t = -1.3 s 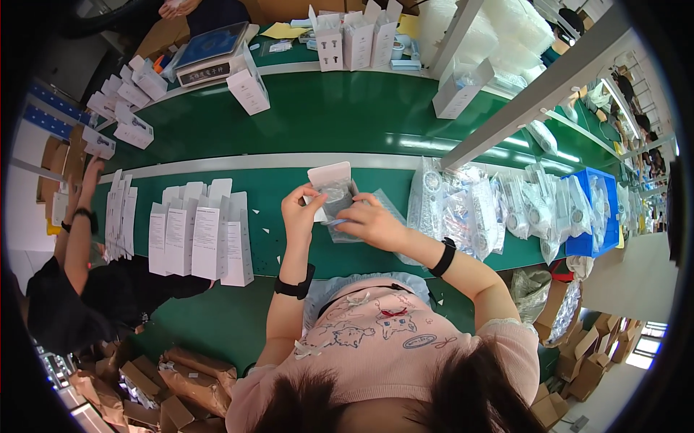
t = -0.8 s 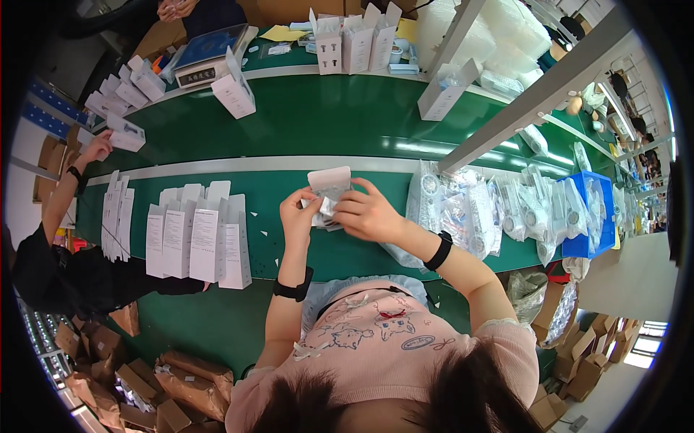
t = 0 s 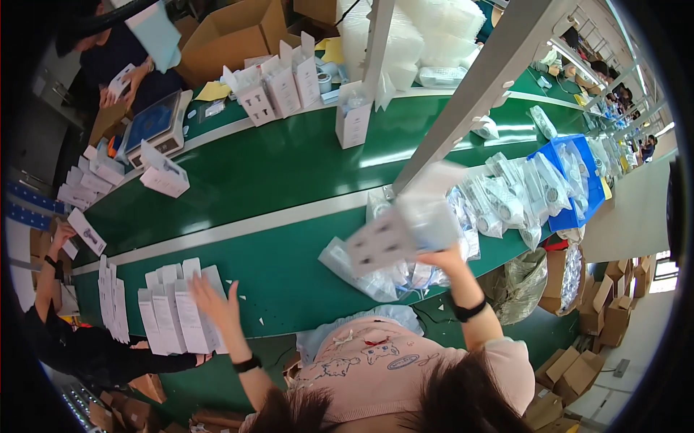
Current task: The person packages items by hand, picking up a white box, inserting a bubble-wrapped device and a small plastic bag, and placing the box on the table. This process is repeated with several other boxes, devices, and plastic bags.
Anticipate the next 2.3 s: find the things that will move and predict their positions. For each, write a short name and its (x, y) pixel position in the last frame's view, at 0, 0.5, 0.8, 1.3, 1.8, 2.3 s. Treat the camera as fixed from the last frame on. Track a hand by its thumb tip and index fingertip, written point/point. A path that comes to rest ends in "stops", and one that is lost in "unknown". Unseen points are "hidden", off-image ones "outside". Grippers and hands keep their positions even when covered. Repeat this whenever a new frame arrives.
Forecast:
white box with wrapped device inside: (403, 227) (528, 129) hidden hidden hidden (478, 131)
empty white folding box: (216, 309) (216, 309) (217, 309) (294, 275) (296, 282) (322, 276)
bubble-wrapped device: (485, 128) (485, 128) (485, 128) (449, 111) (472, 136) (346, 232)
left hand: (233, 284)/(204, 273) (227, 314)/(203, 294) (225, 312)/(216, 294) (305, 286)/(304, 257) (304, 271)/(283, 243) (331, 280)/(305, 253)
right hand: (415, 258)/(429, 208) (520, 124)/(537, 129) (505, 114)/(522, 115) (453, 119)/(458, 105) (483, 130)/(490, 122) (366, 218)/(394, 196)

